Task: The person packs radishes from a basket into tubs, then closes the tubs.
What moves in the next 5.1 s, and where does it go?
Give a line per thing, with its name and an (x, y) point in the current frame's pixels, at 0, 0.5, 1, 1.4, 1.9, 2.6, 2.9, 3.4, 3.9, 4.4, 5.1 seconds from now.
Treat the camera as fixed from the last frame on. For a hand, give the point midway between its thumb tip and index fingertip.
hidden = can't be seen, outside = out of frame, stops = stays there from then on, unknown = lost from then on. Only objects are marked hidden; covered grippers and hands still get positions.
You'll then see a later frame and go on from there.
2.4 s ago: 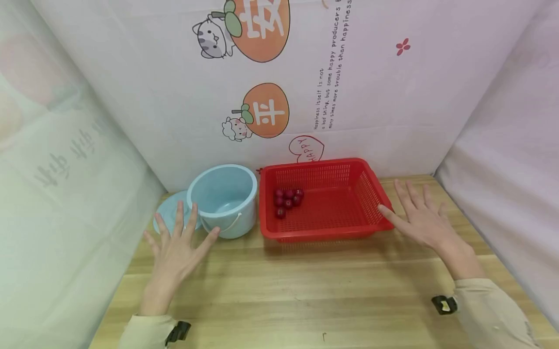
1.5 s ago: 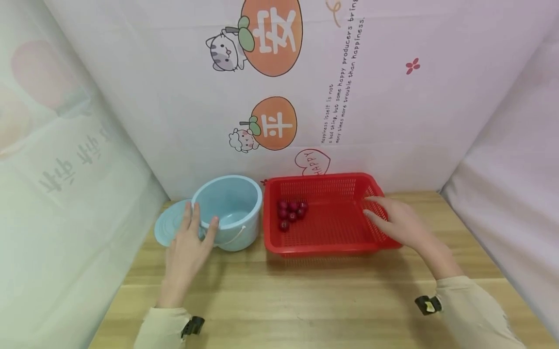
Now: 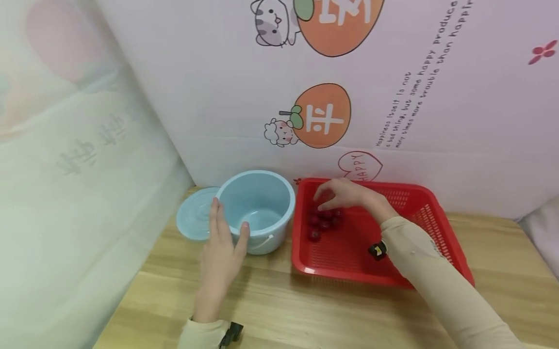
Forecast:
small red radish: (314, 221) (314, 221) (314, 218) (313, 218) (316, 214) (315, 205) (316, 194) (316, 178) (311, 172) (297, 178) (280, 187)
right hand: (323, 205) (315, 217) (315, 225) (314, 227) (316, 222) (319, 205) (319, 197) (321, 178) (318, 172) (303, 179) (287, 188)

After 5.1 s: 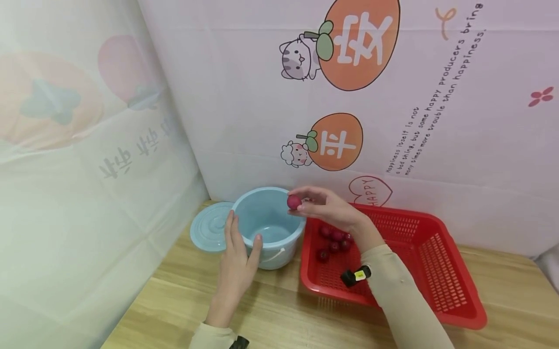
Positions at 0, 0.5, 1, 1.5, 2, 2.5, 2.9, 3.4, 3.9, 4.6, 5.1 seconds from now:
small red radish: (293, 203) (286, 210) (282, 218) (280, 223) (279, 226) (279, 228) (278, 228) (278, 228) (267, 231) (251, 235) (251, 235)
right hand: (300, 203) (291, 211) (289, 219) (284, 225) (283, 228) (282, 230) (281, 230) (281, 229) (279, 229) (281, 222) (284, 218)

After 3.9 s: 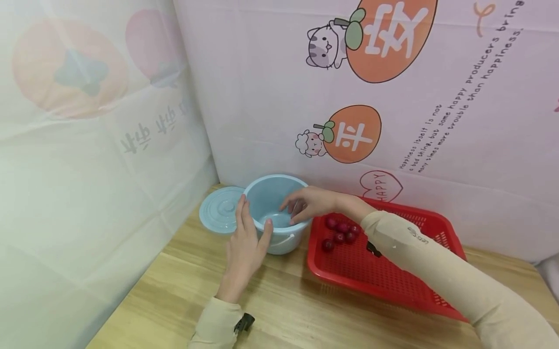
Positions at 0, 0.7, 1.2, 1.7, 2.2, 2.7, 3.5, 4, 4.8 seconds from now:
small red radish: (277, 219) (261, 222) stops
right hand: (291, 218) (293, 211) (296, 208) (297, 212) (299, 210) (299, 209) (324, 202) (347, 208) (358, 227)

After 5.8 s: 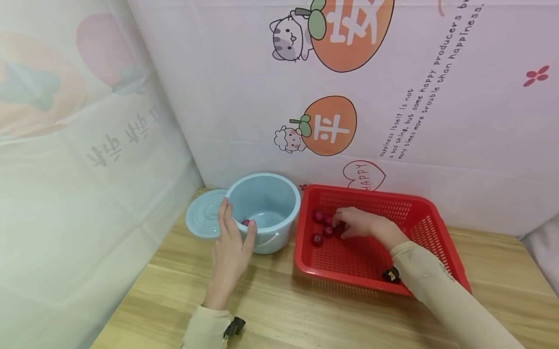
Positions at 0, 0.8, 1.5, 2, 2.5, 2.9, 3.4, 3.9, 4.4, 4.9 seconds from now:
small red radish: (340, 229) (340, 228) (338, 226) (333, 219) (334, 202) (331, 195) (325, 191) (310, 187) (297, 189) (285, 188)
right hand: (342, 233) (343, 235) (339, 233) (338, 216) (341, 202) (336, 195) (328, 191) (314, 187) (303, 188) (295, 187)

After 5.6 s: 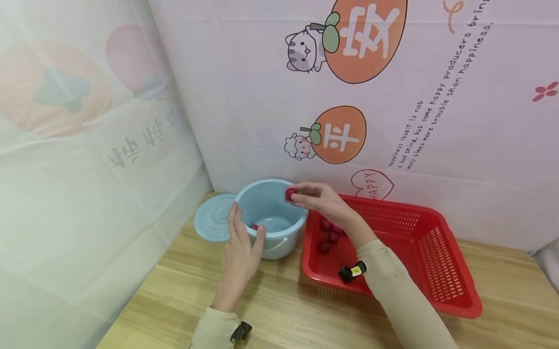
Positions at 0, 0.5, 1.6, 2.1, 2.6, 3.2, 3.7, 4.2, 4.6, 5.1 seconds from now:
small red radish: (291, 195) (290, 196) (281, 210) (277, 211) (269, 218) stops
right hand: (296, 195) (297, 196) (286, 211) (284, 213) (282, 213) (283, 210) (284, 206) stops

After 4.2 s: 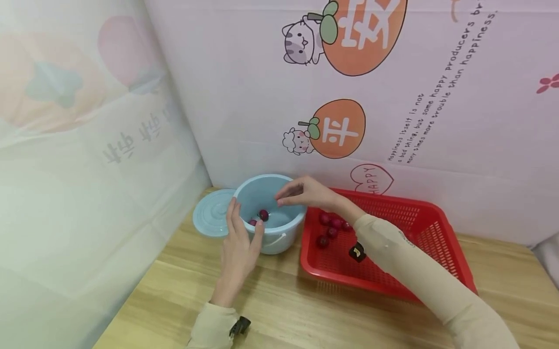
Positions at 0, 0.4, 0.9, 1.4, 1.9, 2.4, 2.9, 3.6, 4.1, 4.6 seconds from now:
right hand: (283, 203) (285, 202) (286, 200) (293, 201) (315, 197) (338, 196) (341, 209) (349, 221) (351, 227) (349, 227)

